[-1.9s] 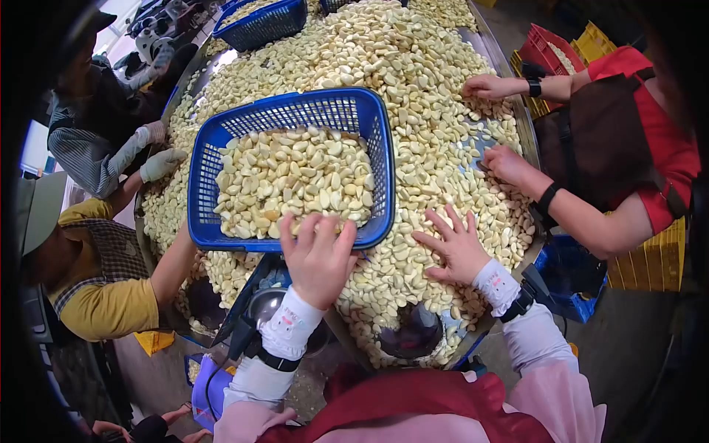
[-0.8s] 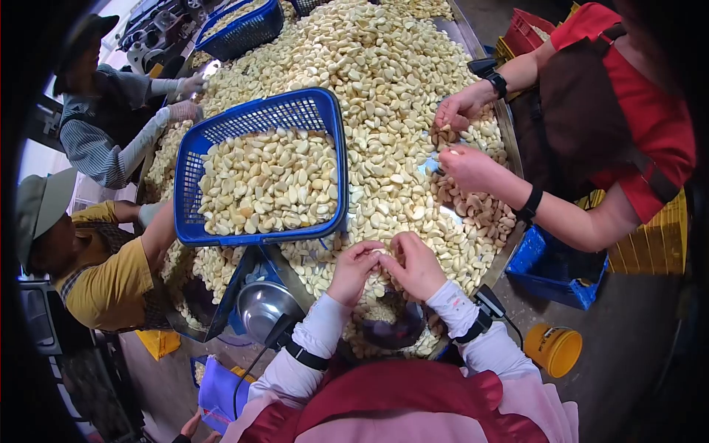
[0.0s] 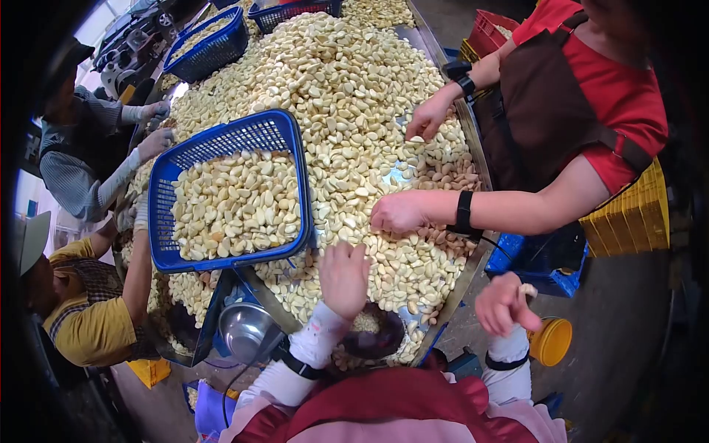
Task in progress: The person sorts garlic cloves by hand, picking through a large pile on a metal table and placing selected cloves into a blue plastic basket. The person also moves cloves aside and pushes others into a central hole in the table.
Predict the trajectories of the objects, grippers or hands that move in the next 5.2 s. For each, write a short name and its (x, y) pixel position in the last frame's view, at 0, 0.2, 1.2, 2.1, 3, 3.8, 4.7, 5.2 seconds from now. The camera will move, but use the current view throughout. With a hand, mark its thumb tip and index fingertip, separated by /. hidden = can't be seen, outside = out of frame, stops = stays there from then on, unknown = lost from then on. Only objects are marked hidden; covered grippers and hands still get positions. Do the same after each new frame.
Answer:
left hand: (377, 259)/(368, 255) (389, 284)/(388, 252) (366, 330)/(373, 302) (358, 265)/(355, 235) (366, 329)/(362, 308) (360, 255)/(347, 227) (333, 267)/(332, 261) (331, 269)/(328, 263)
right hand: (466, 296)/(458, 308) (421, 250)/(422, 239) (388, 254)/(390, 252) (422, 237)/(410, 210) (260, 150)/(266, 121) (323, 137)/(324, 129) (336, 229)/(335, 228) (349, 243)/(351, 237)

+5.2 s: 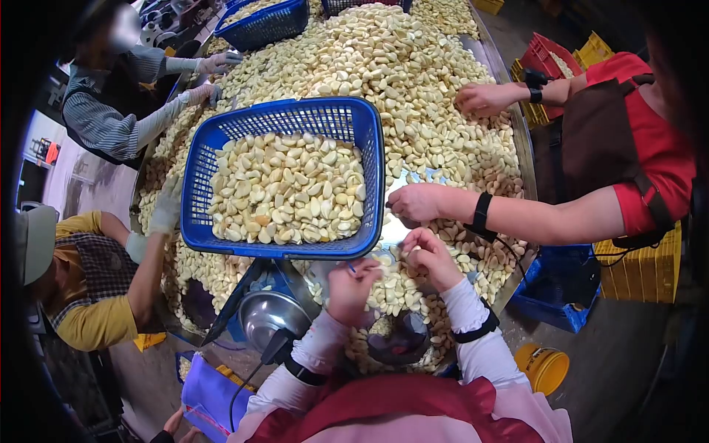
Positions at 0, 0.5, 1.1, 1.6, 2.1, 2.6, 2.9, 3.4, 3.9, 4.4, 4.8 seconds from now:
left hand: (379, 273)/(376, 267) (338, 261)/(340, 253) (373, 262)/(371, 254) (361, 267)/(361, 265) (347, 269)/(351, 263) (370, 246)/(363, 234) (365, 257)/(363, 244) (395, 240)/(392, 239) (400, 314)/(404, 281) (387, 357)/(383, 319) (424, 275)/(427, 264)
right hand: (403, 250)/(405, 244) (398, 237)/(404, 236) (404, 273)/(402, 273) (501, 321)/(492, 324) (405, 264)/(404, 261) (403, 266)/(404, 264) (413, 233)/(419, 218) (414, 241)/(418, 242) (426, 300)/(427, 297) (436, 330)/(439, 325) (441, 276)/(435, 271)

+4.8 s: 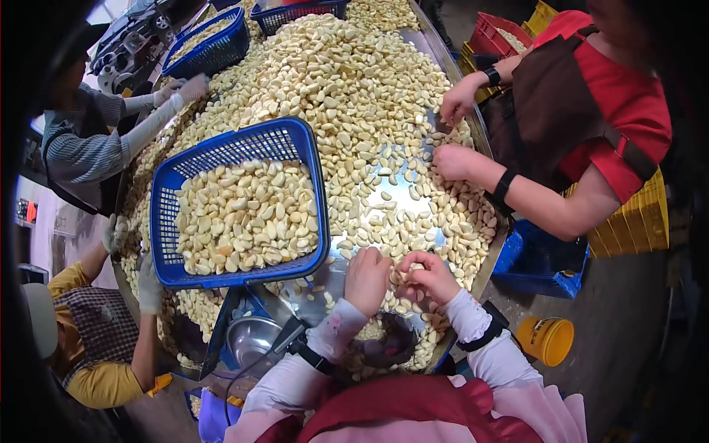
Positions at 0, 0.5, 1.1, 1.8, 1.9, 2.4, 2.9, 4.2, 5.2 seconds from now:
left hand: (392, 276)/(393, 264) (390, 279)/(395, 268) (373, 269)/(384, 279) (389, 266)/(388, 252) (387, 276)/(389, 261) (363, 239)/(360, 224) (352, 296)/(352, 285) (401, 254)/(392, 222) (389, 243)/(384, 241)
right hand: (408, 274)/(402, 270) (389, 271)/(401, 283) (383, 283)/(391, 289) (402, 231)/(412, 232) (407, 241)/(417, 240) (391, 231)/(388, 235) (376, 261)/(379, 255) (421, 239)/(420, 219) (451, 261)/(447, 260)

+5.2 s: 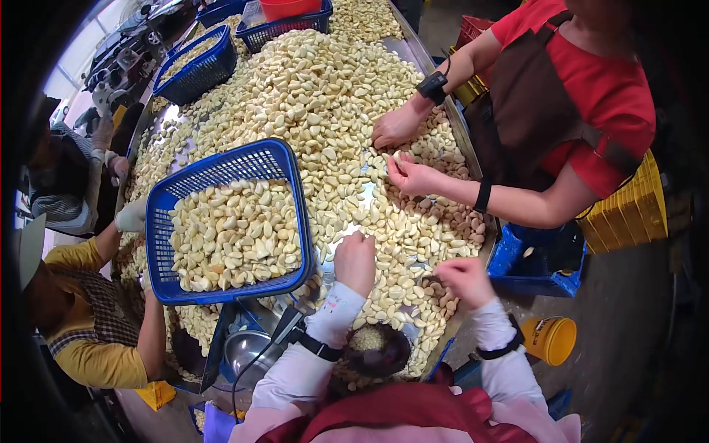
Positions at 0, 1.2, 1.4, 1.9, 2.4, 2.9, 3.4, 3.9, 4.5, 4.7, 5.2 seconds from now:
left hand: (375, 255)/(371, 253) (353, 250)/(333, 224) (357, 271)/(331, 243) (359, 372)/(361, 357) (337, 286)/(334, 279) (335, 294)/(332, 293) (335, 295)/(333, 291) (355, 321)/(350, 310) (288, 301)/(282, 291) (294, 314)/(289, 303) (256, 308)/(249, 300)
right hand: (438, 270)/(434, 269) (314, 142)/(316, 127) (332, 233)/(323, 198) (411, 348)/(387, 317) (351, 269)/(354, 265) (400, 294)/(398, 289) (388, 293)/(388, 283) (228, 243)/(226, 228) (358, 280)/(348, 266) (385, 261)/(378, 247) (280, 316)/(280, 312)

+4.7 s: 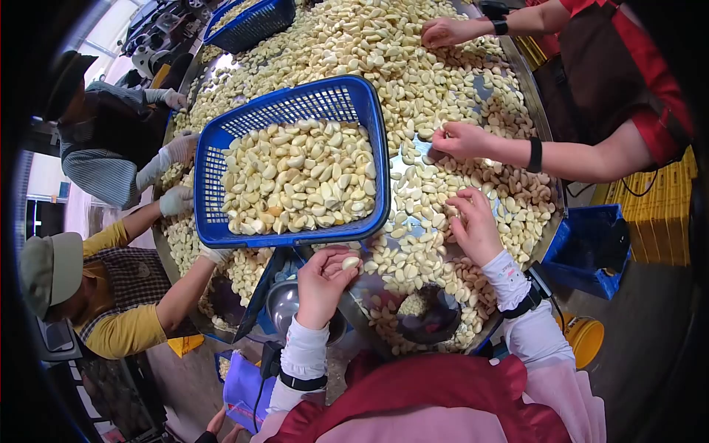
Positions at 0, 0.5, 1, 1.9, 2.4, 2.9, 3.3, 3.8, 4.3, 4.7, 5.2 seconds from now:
left hand: (357, 265)/(352, 252) (312, 256)/(305, 247) (340, 243)/(335, 236) (342, 265)/(342, 254) (366, 269)/(364, 258) (410, 292)/(407, 254) (415, 265)/(412, 258) (371, 251)/(369, 248) (379, 279)/(387, 266) (376, 274)/(374, 265) (416, 337)/(424, 322)
right hand: (458, 220)/(452, 204) (334, 268)/(334, 264) (388, 173)/(377, 157) (413, 239)/(426, 192) (412, 262)/(415, 255) (475, 272)/(481, 221) (439, 264)/(438, 260) (409, 256)/(407, 257) (410, 215)/(417, 209) (426, 195)/(429, 162) (472, 315)/(469, 262)

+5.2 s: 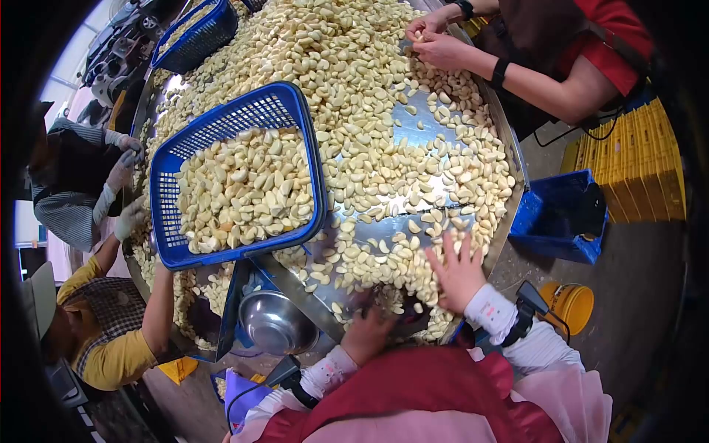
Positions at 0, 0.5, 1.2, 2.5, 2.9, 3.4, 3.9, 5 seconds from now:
pale garlic clove: hidden hidden hidden hidden hidden (415, 144) (376, 105) hidden
left hand: (388, 331)/(393, 315) (336, 264)/(334, 259) (380, 211)/(366, 181) (402, 183)/(393, 155) (390, 281)/(382, 244) (372, 244)/(360, 219) (381, 266)/(371, 237) (344, 264)/(343, 257)
right hand: (442, 301)/(430, 249) (415, 248)/(412, 243) (372, 186)/(375, 178) (399, 158)/(404, 165) (394, 168)/(398, 170) (401, 146)/(406, 150) (362, 110)/(364, 106) (383, 255)/(378, 253)

